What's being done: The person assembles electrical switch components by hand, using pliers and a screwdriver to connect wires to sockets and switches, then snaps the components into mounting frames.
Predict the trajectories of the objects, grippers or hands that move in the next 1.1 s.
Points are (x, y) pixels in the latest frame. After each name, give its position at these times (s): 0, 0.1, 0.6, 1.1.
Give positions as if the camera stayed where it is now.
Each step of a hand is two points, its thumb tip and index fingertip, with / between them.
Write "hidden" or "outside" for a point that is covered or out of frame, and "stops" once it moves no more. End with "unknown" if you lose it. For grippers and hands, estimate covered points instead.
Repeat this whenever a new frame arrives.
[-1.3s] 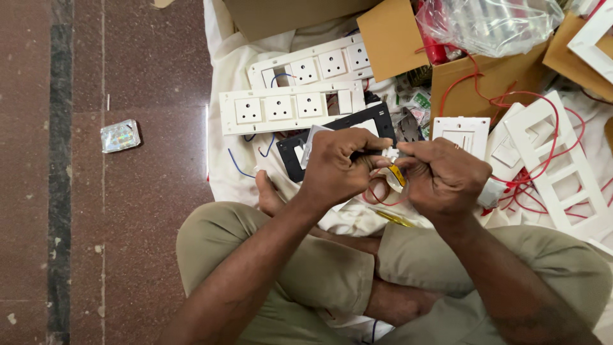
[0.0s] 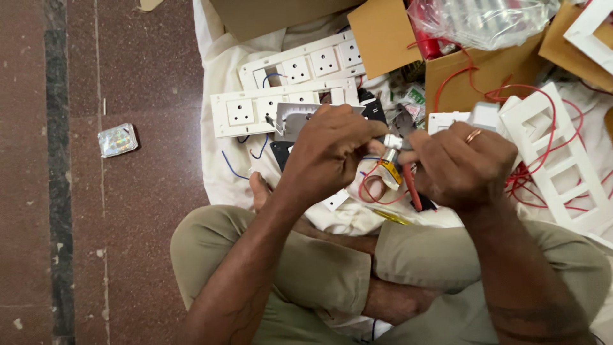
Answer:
grey plastic cover plate: (299, 120) (300, 121) (293, 114) (296, 106)
grey and white plastic piece: (484, 119) (484, 123) (484, 125) (467, 124)
left hand: (366, 142)/(382, 129) (369, 147)/(385, 134) (378, 149)/(387, 138) (376, 152)/(385, 140)
right hand: (407, 142)/(417, 136) (409, 144)/(421, 141) (413, 152)/(416, 144) (413, 154)/(416, 140)

